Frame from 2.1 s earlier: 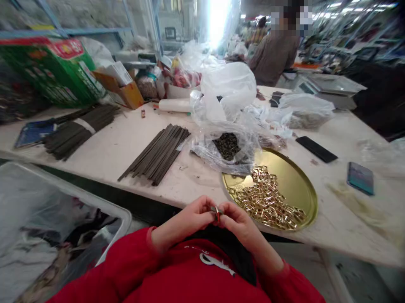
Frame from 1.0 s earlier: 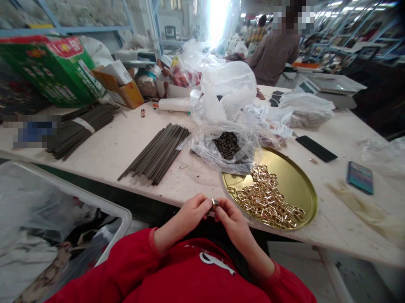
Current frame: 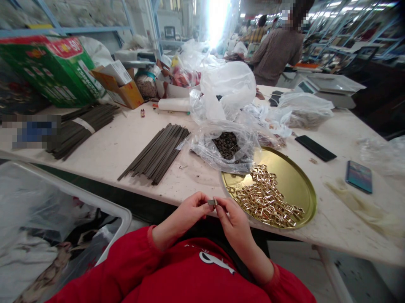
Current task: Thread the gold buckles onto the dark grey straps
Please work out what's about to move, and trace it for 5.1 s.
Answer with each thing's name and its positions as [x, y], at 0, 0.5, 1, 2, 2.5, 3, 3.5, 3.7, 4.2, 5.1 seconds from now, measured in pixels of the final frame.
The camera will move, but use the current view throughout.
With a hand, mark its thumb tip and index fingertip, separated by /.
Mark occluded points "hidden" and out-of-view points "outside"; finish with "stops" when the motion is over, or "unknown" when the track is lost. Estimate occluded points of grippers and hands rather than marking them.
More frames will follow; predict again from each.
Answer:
dark grey strap: [211, 203] [213, 204] [210, 204] [209, 210] [214, 207] [208, 184] [215, 177] [216, 182] [217, 196] [208, 191]
gold buckle: [215, 202] [215, 201] [216, 205] [216, 208] [216, 209] [214, 181] [220, 174] [221, 179] hidden hidden
small dark keeper loop: hidden hidden hidden hidden hidden hidden [222, 172] [222, 177] [219, 195] [215, 197]
left hand: [215, 204]/[210, 207] [215, 204]/[210, 204] [209, 208]/[217, 204] [212, 213]/[217, 197] [213, 209]/[219, 214] [214, 185]/[215, 187] [216, 179]/[217, 185] [220, 183]/[218, 191] [216, 199]/[214, 207] [209, 192]/[212, 191]
right hand: [218, 207]/[212, 201] [219, 209]/[210, 200] [216, 208]/[213, 204] [220, 206]/[219, 210] [216, 200]/[217, 209] [232, 149]/[231, 149] [223, 170]/[222, 169] [225, 179]/[224, 177] [220, 197]/[222, 200] [211, 195]/[208, 192]

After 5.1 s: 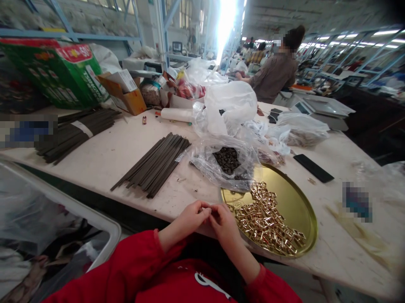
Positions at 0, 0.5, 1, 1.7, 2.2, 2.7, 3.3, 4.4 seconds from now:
dark grey strap: [208, 210] [210, 220] [215, 246] [214, 240] [213, 238] [215, 245] [209, 252] [209, 255]
gold buckle: hidden [216, 218] [223, 235] [216, 231] [214, 232] [217, 237] [214, 242] [217, 246]
small dark keeper loop: [215, 218] [212, 220] [214, 235] [213, 233] [212, 234] [213, 239] [208, 244] [210, 247]
left hand: [209, 211]/[211, 210] [212, 225]/[216, 214] [215, 245]/[223, 226] [213, 239]/[213, 236] [210, 238]/[208, 234] [209, 245]/[210, 240] [206, 245]/[203, 243] [206, 254]/[200, 264]
right hand: [210, 214]/[207, 211] [215, 222]/[210, 211] [217, 243]/[217, 238] [222, 228]/[219, 232] [222, 231]/[211, 231] [217, 239]/[216, 238] [217, 249]/[217, 247] [218, 252]/[218, 253]

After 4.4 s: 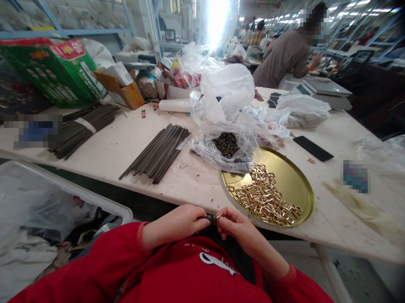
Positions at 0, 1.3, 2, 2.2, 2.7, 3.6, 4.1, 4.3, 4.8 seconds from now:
dark grey strap: [209, 219] [180, 178] stops
gold buckle: [218, 218] [210, 168] stops
dark grey strap: hidden hidden [209, 188] [194, 224] [188, 227] [188, 221] [202, 194] [211, 182] [215, 188]
small dark keeper loop: [211, 219] [207, 168] stops
left hand: [208, 223]/[203, 232] [170, 145]/[170, 145] [203, 187]/[199, 191] [206, 221]/[206, 222] [203, 217]/[208, 215] [216, 202]/[218, 196] [201, 195]/[197, 199] [178, 183]/[173, 185] [214, 187]/[208, 188]
right hand: [218, 220]/[219, 223] [207, 197]/[202, 194] [239, 177]/[229, 177] [235, 181]/[230, 184] [227, 180]/[220, 181] [219, 184]/[221, 194] [249, 170]/[246, 174] [266, 177]/[261, 180] [224, 190]/[220, 198]

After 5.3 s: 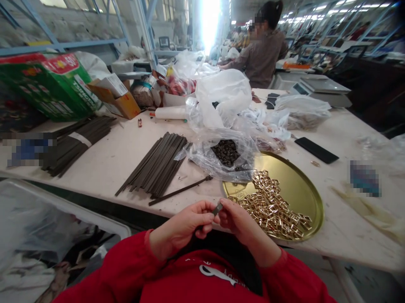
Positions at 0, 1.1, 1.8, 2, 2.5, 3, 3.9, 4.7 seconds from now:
dark grey strap: [209, 218] [208, 217] [206, 184] [205, 182] [209, 180] [211, 204] [220, 192] [212, 196]
small dark keeper loop: hidden hidden hidden hidden [223, 171] [215, 202] hidden hidden
left hand: [216, 220]/[216, 214] [210, 225]/[211, 216] [207, 185]/[208, 188] [206, 184]/[207, 187] [209, 184]/[210, 187] [214, 206]/[214, 216] [223, 196]/[219, 205] [221, 204]/[217, 205]
right hand: [220, 198]/[225, 211] [221, 215]/[219, 206] [232, 155]/[230, 155] [226, 159]/[224, 158] [226, 166]/[223, 168] [217, 203]/[218, 200] [254, 175]/[256, 176] [222, 210]/[224, 209]

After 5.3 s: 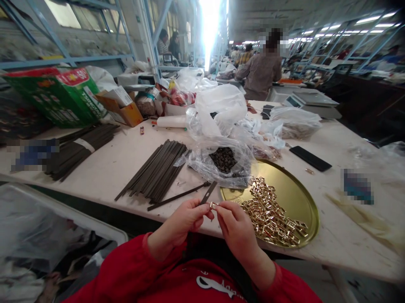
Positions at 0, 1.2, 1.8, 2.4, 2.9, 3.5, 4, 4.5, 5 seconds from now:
dark grey strap: [205, 198] [207, 205] [205, 212] [203, 211] [212, 214] [212, 214] [206, 224] [204, 233] [204, 225]
gold buckle: [213, 205] [214, 206] [218, 208] [210, 211] [205, 221] [206, 221] [203, 223] [205, 231] [205, 225]
left hand: [212, 206]/[211, 212] [212, 207]/[210, 216] [200, 217]/[201, 226] [199, 214]/[200, 222] [208, 221]/[205, 224] [208, 221]/[201, 224] [203, 224]/[198, 229] [205, 234]/[200, 236] [204, 232]/[204, 233]
right hand: [220, 214]/[212, 209] [218, 207]/[217, 201] [221, 207]/[218, 200] [212, 211]/[208, 203] [208, 217]/[207, 218] [210, 217]/[211, 219] [214, 223]/[203, 222] [207, 235]/[213, 235] [207, 227]/[211, 222]

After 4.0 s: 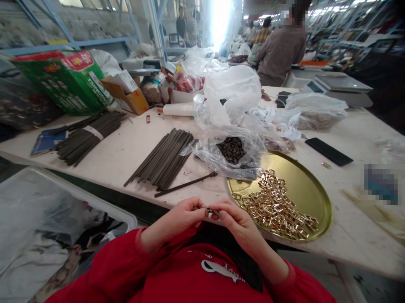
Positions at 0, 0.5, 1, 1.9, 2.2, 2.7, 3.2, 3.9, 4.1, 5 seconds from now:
dark grey strap: [213, 213] [210, 221] [210, 214] [211, 216] [210, 214] [212, 201] [204, 184] [213, 188] [213, 191] [208, 186]
gold buckle: [209, 211] [211, 219] [211, 214] [213, 213] [211, 212] [212, 198] [209, 183] [216, 191] [216, 195] [211, 190]
left hand: [209, 212]/[204, 216] [211, 222]/[205, 224] [210, 220]/[210, 221] [208, 218]/[211, 223] [209, 219]/[213, 205] [209, 199]/[215, 200] [208, 183]/[209, 187] [217, 189]/[215, 194] [217, 193]/[214, 196] [212, 187]/[209, 192]
right hand: [221, 213]/[210, 211] [213, 223]/[219, 224] [213, 215]/[217, 211] [221, 215]/[214, 210] [217, 211]/[216, 203] [211, 190]/[212, 188] [228, 155]/[226, 154] [232, 152]/[230, 151] [229, 151]/[232, 149] [234, 150]/[230, 150]

